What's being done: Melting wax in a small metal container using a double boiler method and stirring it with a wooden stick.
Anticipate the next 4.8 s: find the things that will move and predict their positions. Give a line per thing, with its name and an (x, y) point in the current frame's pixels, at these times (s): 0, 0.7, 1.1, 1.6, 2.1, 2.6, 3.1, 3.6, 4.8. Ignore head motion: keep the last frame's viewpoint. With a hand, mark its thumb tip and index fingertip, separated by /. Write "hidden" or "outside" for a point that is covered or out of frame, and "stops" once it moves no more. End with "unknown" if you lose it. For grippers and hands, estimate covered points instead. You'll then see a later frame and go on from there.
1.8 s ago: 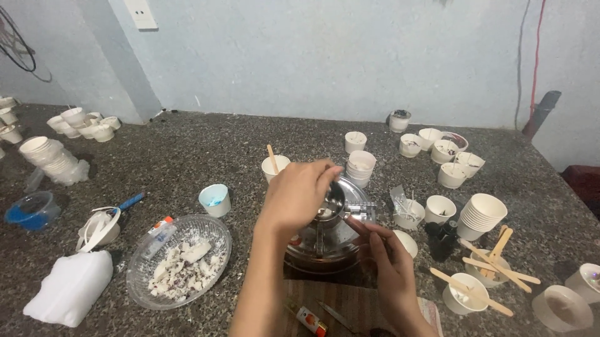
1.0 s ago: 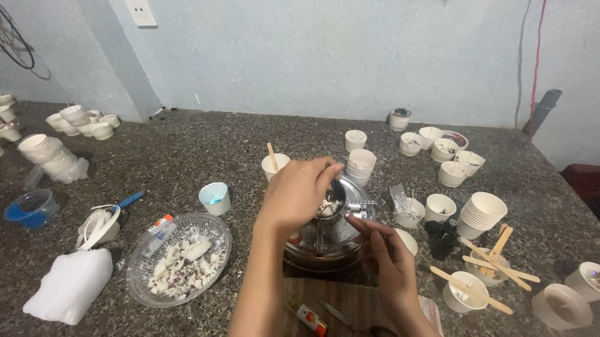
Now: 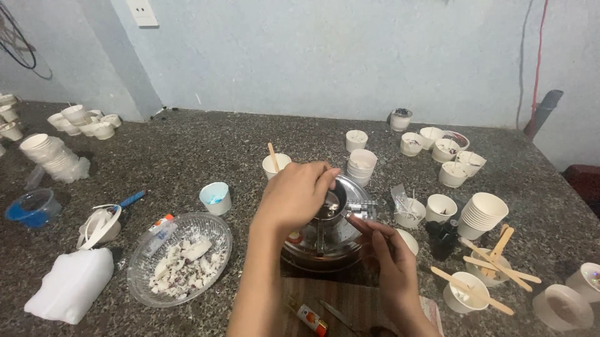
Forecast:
left hand: (334, 169)/(328, 193) (341, 171)/(332, 193) (330, 162)/(326, 179) (323, 168)/(320, 186) (334, 170)/(332, 192) (338, 168)/(338, 181) (327, 160)/(323, 178) (329, 163)/(320, 188) (334, 161)/(335, 180)

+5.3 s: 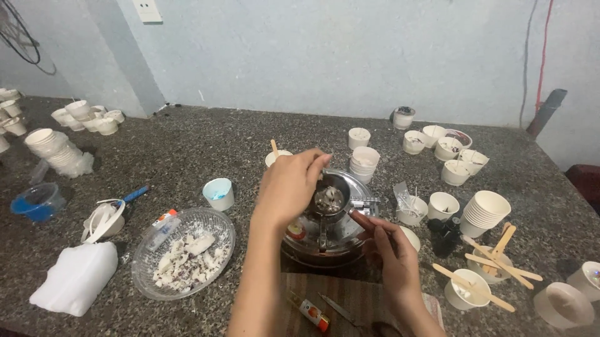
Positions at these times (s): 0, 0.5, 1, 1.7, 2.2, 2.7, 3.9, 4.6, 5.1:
metal stirring spoon: (322, 183) (321, 190) (328, 187) (331, 186) (317, 189) (325, 191) (329, 195) (319, 189) (325, 193)
left hand: (326, 161)/(327, 166) (327, 166)/(328, 185) (333, 159)/(334, 178) (333, 162)/(336, 174) (320, 156)/(317, 179) (332, 165)/(328, 188) (338, 166)/(329, 191) (327, 161)/(319, 183) (333, 163)/(327, 189)

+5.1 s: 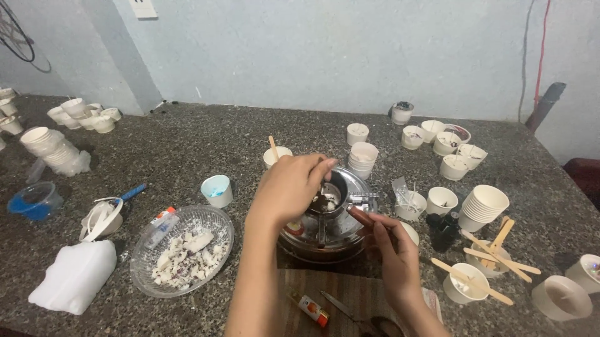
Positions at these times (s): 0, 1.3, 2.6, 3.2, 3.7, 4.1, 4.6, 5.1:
left hand: (330, 159)/(325, 185) (322, 161)/(320, 172) (329, 155)/(330, 163) (333, 158)/(335, 168) (331, 155)/(326, 170) (335, 163)/(331, 184) (337, 163)/(338, 181) (327, 154)/(328, 168)

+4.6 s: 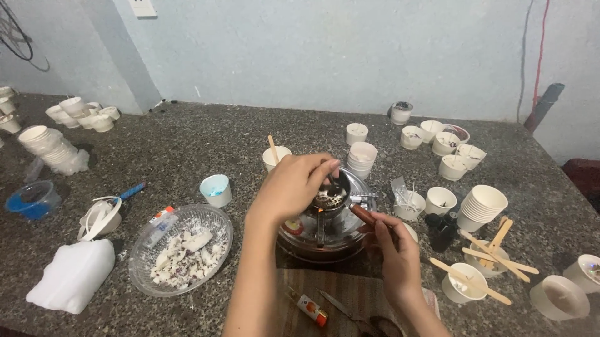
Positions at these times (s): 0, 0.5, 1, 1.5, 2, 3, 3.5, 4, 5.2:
metal stirring spoon: (333, 183) (322, 179) (315, 185) (319, 186) (324, 186) (331, 183) (325, 178) (314, 184) (318, 178)
left hand: (336, 163)/(337, 180) (326, 153)/(328, 167) (323, 153)/(317, 170) (327, 158)/(323, 181) (332, 160)/(327, 185) (336, 163)/(339, 177) (330, 156)/(335, 159) (325, 154)/(323, 162) (323, 152)/(320, 171)

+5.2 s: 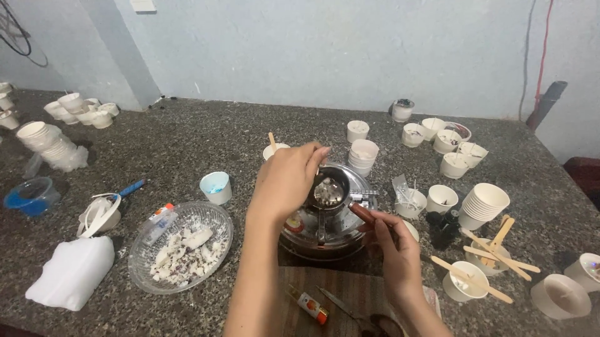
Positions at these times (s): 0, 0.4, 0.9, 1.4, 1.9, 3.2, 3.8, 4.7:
metal stirring spoon: (319, 176) (324, 187) (328, 187) (337, 186) (338, 183) (327, 189) (323, 188) (316, 181)
left hand: (324, 150)/(321, 169) (332, 158)/(329, 184) (335, 162)/(337, 180) (343, 161)/(342, 183) (342, 161)/(343, 177) (335, 159)/(333, 185) (335, 159)/(332, 179) (320, 150)/(317, 173)

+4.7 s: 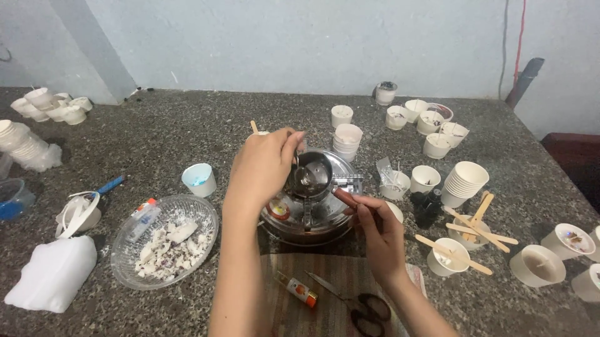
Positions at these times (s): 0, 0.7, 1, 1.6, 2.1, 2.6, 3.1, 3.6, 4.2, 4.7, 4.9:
metal stirring spoon: (298, 165) (305, 161) (314, 171) (316, 168) (312, 162) (304, 162) (306, 170) (312, 172) (314, 167) (308, 161) (307, 171)
left hand: (300, 133)/(299, 157) (307, 134)/(308, 146) (319, 140)/(320, 164) (317, 137)/(320, 161) (313, 136)/(317, 147) (308, 136)/(304, 151) (313, 141)/(309, 163) (317, 143)/(319, 165) (317, 141)/(320, 163) (308, 135)/(313, 149) (313, 143)/(313, 164)

